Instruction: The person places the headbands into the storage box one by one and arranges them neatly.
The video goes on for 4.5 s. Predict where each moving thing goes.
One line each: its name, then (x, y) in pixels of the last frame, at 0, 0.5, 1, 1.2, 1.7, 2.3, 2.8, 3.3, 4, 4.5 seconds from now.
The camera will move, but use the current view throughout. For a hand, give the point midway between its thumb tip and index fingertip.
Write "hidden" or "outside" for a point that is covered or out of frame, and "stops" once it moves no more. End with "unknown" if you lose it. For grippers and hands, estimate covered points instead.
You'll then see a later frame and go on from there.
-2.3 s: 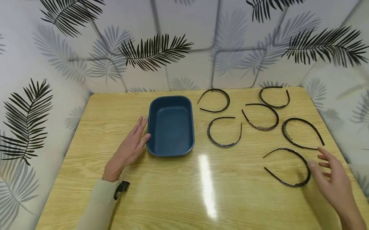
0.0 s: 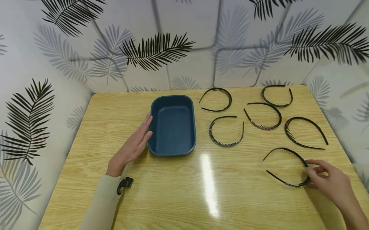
black toothed headband: (289, 167) (287, 163) (284, 164) (283, 162) (278, 159) (272, 151) (266, 146) (250, 136) (224, 130) (207, 127)
right hand: (296, 161) (294, 158) (293, 158) (293, 158) (289, 156) (285, 149) (279, 144) (263, 134) (238, 126) (221, 123)

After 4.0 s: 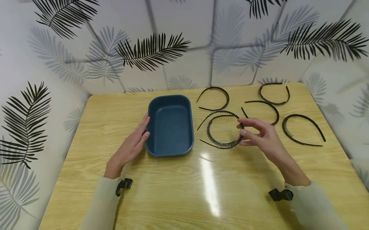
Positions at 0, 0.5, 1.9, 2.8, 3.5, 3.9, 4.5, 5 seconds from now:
black toothed headband: (222, 130) (204, 127) (171, 118) (171, 122) (171, 127) stops
right hand: (236, 126) (219, 123) (185, 110) (179, 113) (182, 111) (189, 112) (204, 119) (223, 123)

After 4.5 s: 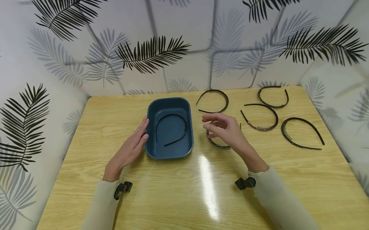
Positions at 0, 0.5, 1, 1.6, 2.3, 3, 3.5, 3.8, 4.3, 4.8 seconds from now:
right hand: (203, 122) (222, 125) (240, 125) (265, 122) (290, 116) (298, 115) (300, 119) (301, 122) (300, 127) (298, 128)

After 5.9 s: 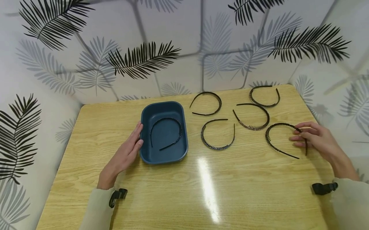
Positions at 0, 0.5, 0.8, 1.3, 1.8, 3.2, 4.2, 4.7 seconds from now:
black toothed headband: (286, 140) (284, 143) (282, 146) (276, 149) (268, 144) (234, 131) (206, 128) (185, 128)
right hand: (288, 128) (286, 131) (285, 133) (281, 137) (275, 135) (245, 124) (219, 119) (198, 119)

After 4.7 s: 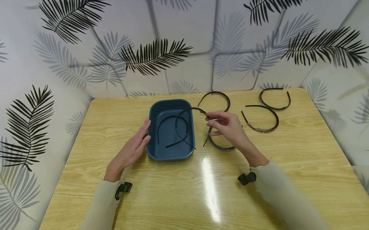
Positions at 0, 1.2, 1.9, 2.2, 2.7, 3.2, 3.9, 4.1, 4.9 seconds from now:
black toothed headband: (193, 127) (173, 129) (172, 131) stops
right hand: (207, 118) (182, 118) (181, 119) (186, 117) (198, 120) (215, 123) (233, 123) (237, 127) (235, 135)

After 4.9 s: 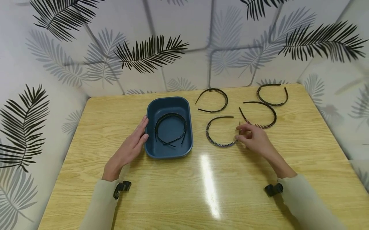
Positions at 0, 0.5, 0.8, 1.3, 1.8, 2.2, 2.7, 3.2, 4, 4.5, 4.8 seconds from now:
dark toothed headband with blue accents: (223, 132) (221, 133) (221, 136) (222, 137) (222, 135) (223, 134) (222, 130) (213, 125) (191, 120) (182, 118) (178, 119)
right hand: (233, 132) (231, 134) (231, 134) (233, 133) (233, 130) (235, 128) (234, 125) (226, 120) (206, 115) (197, 113) (193, 113)

